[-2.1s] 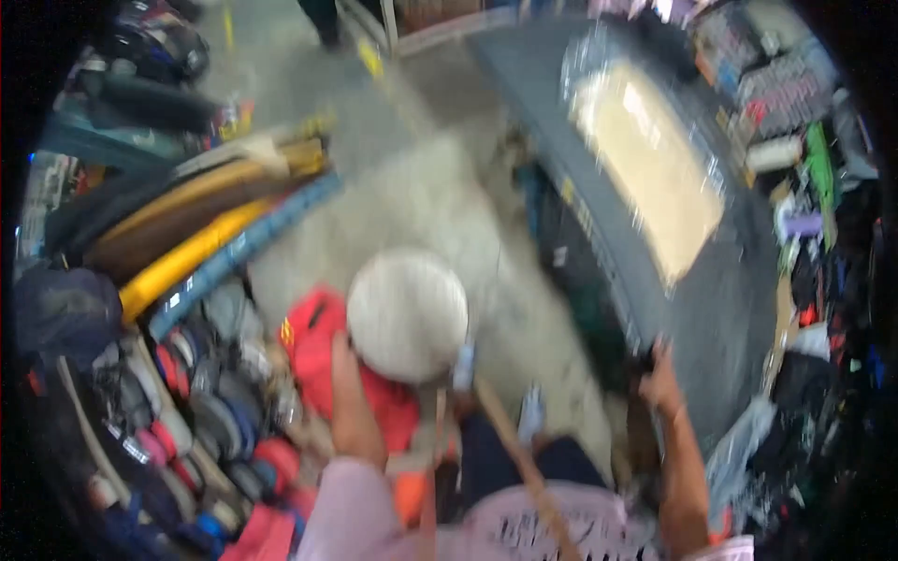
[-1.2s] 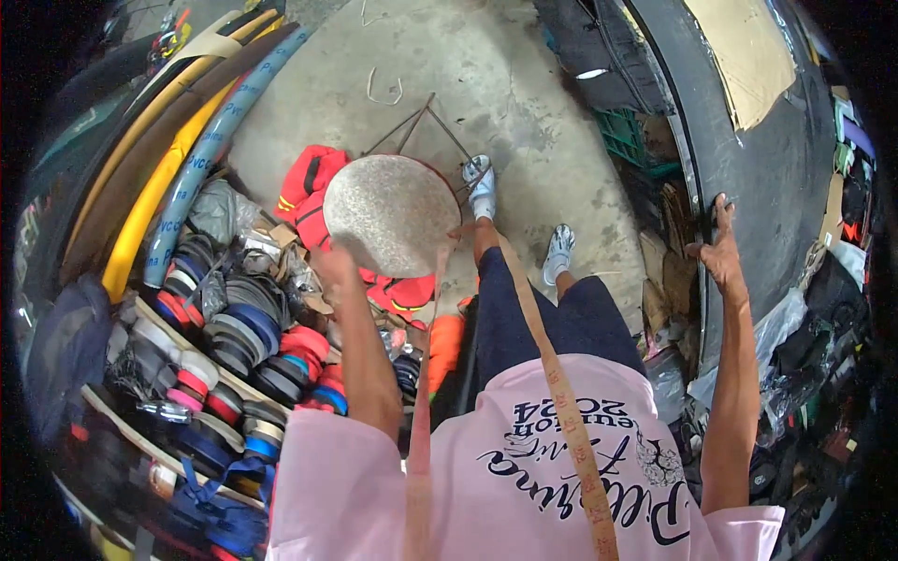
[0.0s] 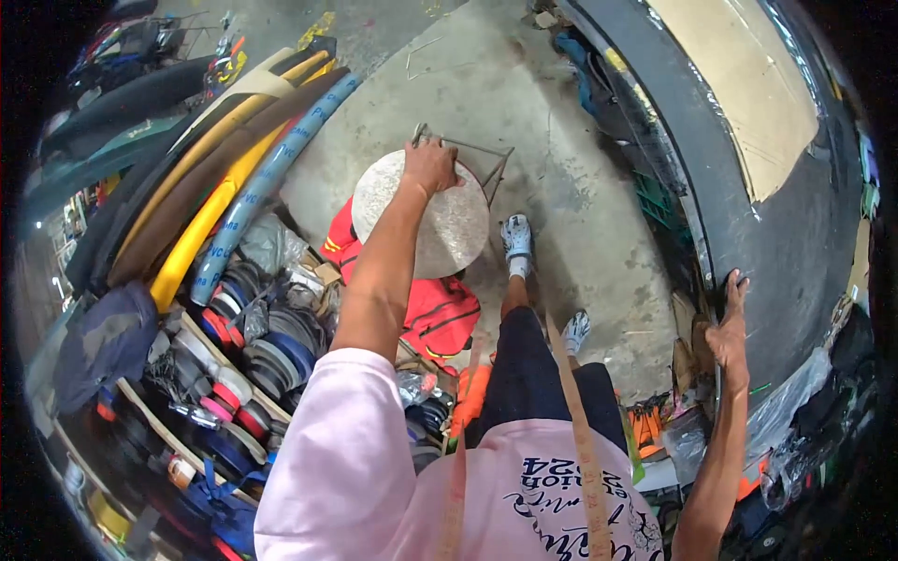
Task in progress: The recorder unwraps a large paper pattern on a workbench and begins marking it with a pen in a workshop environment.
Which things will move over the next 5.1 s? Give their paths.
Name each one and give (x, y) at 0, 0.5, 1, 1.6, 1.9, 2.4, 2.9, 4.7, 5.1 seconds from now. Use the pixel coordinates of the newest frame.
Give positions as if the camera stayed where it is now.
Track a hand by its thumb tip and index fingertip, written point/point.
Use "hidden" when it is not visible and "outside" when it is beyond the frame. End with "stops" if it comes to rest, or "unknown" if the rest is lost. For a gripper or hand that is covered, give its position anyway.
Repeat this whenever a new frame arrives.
tan paper pattern in clear plastic bag: (744, 87) (744, 87) (744, 87) (744, 87) (744, 87) (744, 87) (744, 87) (744, 87) (731, 45)
left hand: (460, 179)/(452, 157) (507, 298)/(504, 279) (465, 277)/(461, 264) (458, 262)/(458, 249) (477, 174)/(468, 160) unknown
right hand: (717, 325)/(737, 271) (683, 313)/(718, 270) (673, 290)/(712, 257) unknown

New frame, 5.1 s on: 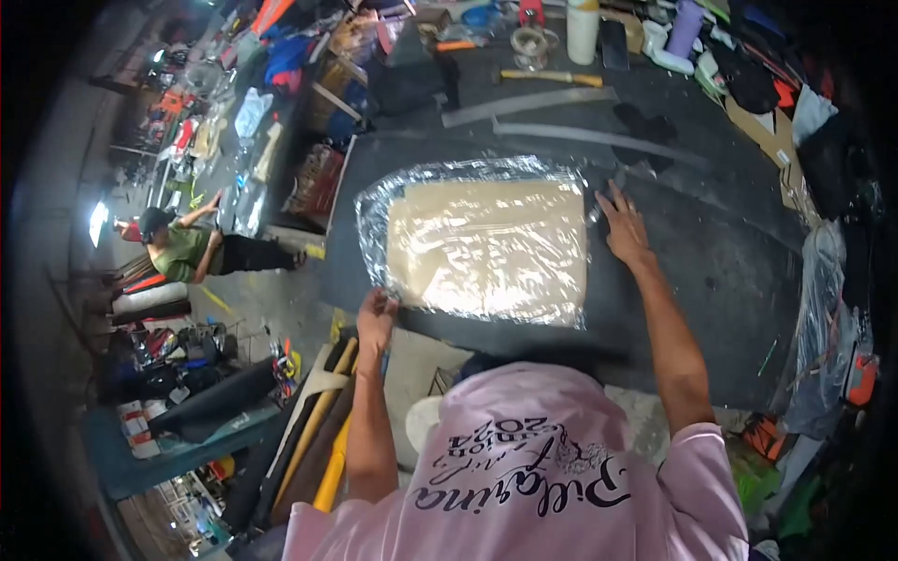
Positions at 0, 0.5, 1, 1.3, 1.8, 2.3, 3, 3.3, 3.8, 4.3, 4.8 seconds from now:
tan paper pattern in clear plastic bag: (487, 250) (492, 253) (490, 247) (489, 244) (503, 261) (509, 264) (514, 236) (488, 244) stops
utility knife with red tip: (600, 205) (630, 201) (657, 181) stops
left hand: (395, 302)/(388, 291) (395, 283)/(386, 277) (398, 271)/(397, 269) (383, 266)/(389, 265) (419, 302)/(431, 287) (420, 327)/(420, 309) (433, 449)/(432, 445) (331, 310)/(332, 304) (303, 359)/(305, 354) (296, 320)/(298, 316) (321, 249)/(324, 247)
right hand: (620, 228)/(605, 198) (636, 213)/(641, 201) (621, 222)/(639, 209) (578, 277)/(599, 269) (590, 294)/(590, 285) (601, 294)/(606, 287) (564, 225)/(580, 200) (383, 225)/(391, 206) (351, 210)/(363, 183) (352, 214)/(363, 187) (343, 209)/(359, 195)

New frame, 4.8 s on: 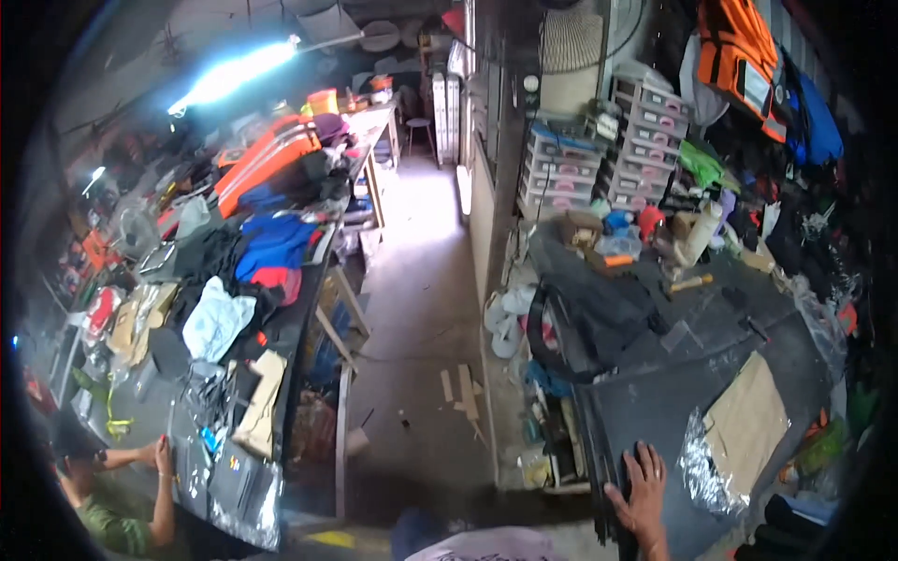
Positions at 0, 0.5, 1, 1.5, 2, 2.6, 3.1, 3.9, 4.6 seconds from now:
black wire-cage electric fan: (578, 25) (578, 25) (578, 25) (578, 25) (581, 2) (633, 18) (644, 27) (670, 28) (683, 41)
left hand: (381, 549)/(379, 544) (375, 393)/(376, 394) (421, 246)/(423, 246) (448, 43)/(449, 36) outside outside outside outside outside
right hand: (611, 487)/(628, 458) (615, 427)/(639, 421) (633, 438)/(653, 445) (669, 383)/(697, 401) (580, 52)/(614, 49) (595, 9)/(589, 3) (614, 20)/(597, 13) (650, 20)/(620, 10) (700, 44)/(665, 21)

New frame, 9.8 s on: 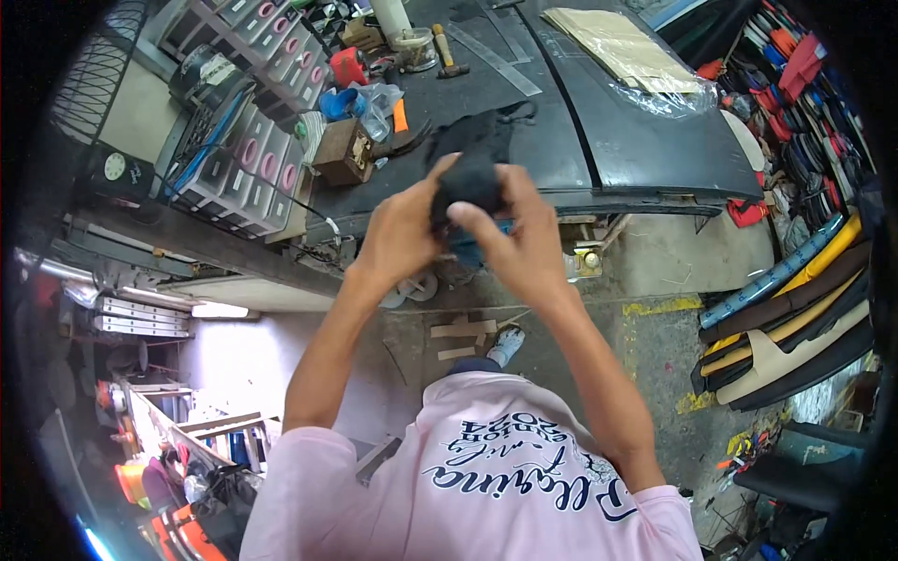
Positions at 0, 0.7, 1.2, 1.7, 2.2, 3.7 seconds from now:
black Yamaha bag with strap: (473, 161) (489, 198) (522, 193) (545, 197) (526, 240) (371, 145)
left hand: (448, 233)/(447, 159) (390, 208)/(373, 148) (305, 174)/(410, 149) (455, 222)/(431, 166) (465, 225)/(445, 188) (399, 130)/(371, 106)
right hand: (463, 209)/(486, 179) (538, 229)/(540, 208) (585, 241)/(581, 224) (598, 248)/(596, 228) (598, 264)/(592, 252) (567, 349)/(568, 345)

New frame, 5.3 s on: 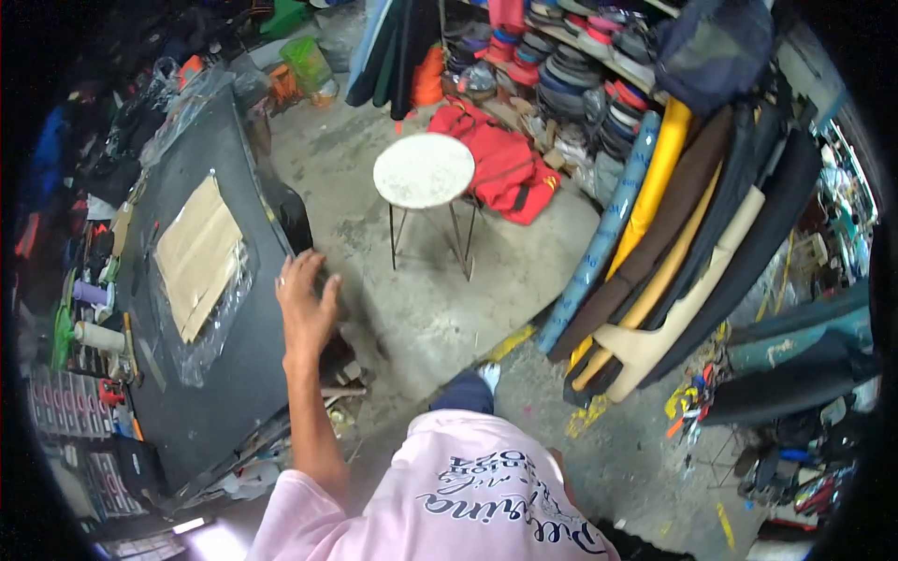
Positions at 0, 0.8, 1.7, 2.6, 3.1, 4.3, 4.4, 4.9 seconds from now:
round white-topped metal stool: (424, 170) (424, 170) (451, 169) hidden hidden (344, 123) (344, 123) hidden
tan paper pattern in clear plastic bag: (199, 262) (199, 262) (199, 262) (193, 256) (208, 266) (219, 231) stops
left hand: (334, 281)/(321, 257) (339, 304)/(305, 272) (348, 308)/(322, 293) (232, 331)/(234, 352) (225, 317)/(225, 320) (215, 272)/(229, 299) (218, 265)/(234, 281) (225, 269)/(239, 272)
right hand: (541, 458)/(543, 456) (461, 205)/(481, 207) (507, 191)/(510, 196) (251, 162)/(255, 164) (220, 213)/(210, 211) (216, 167)/(209, 181) (216, 162)/(209, 175) (215, 160)/(211, 176)

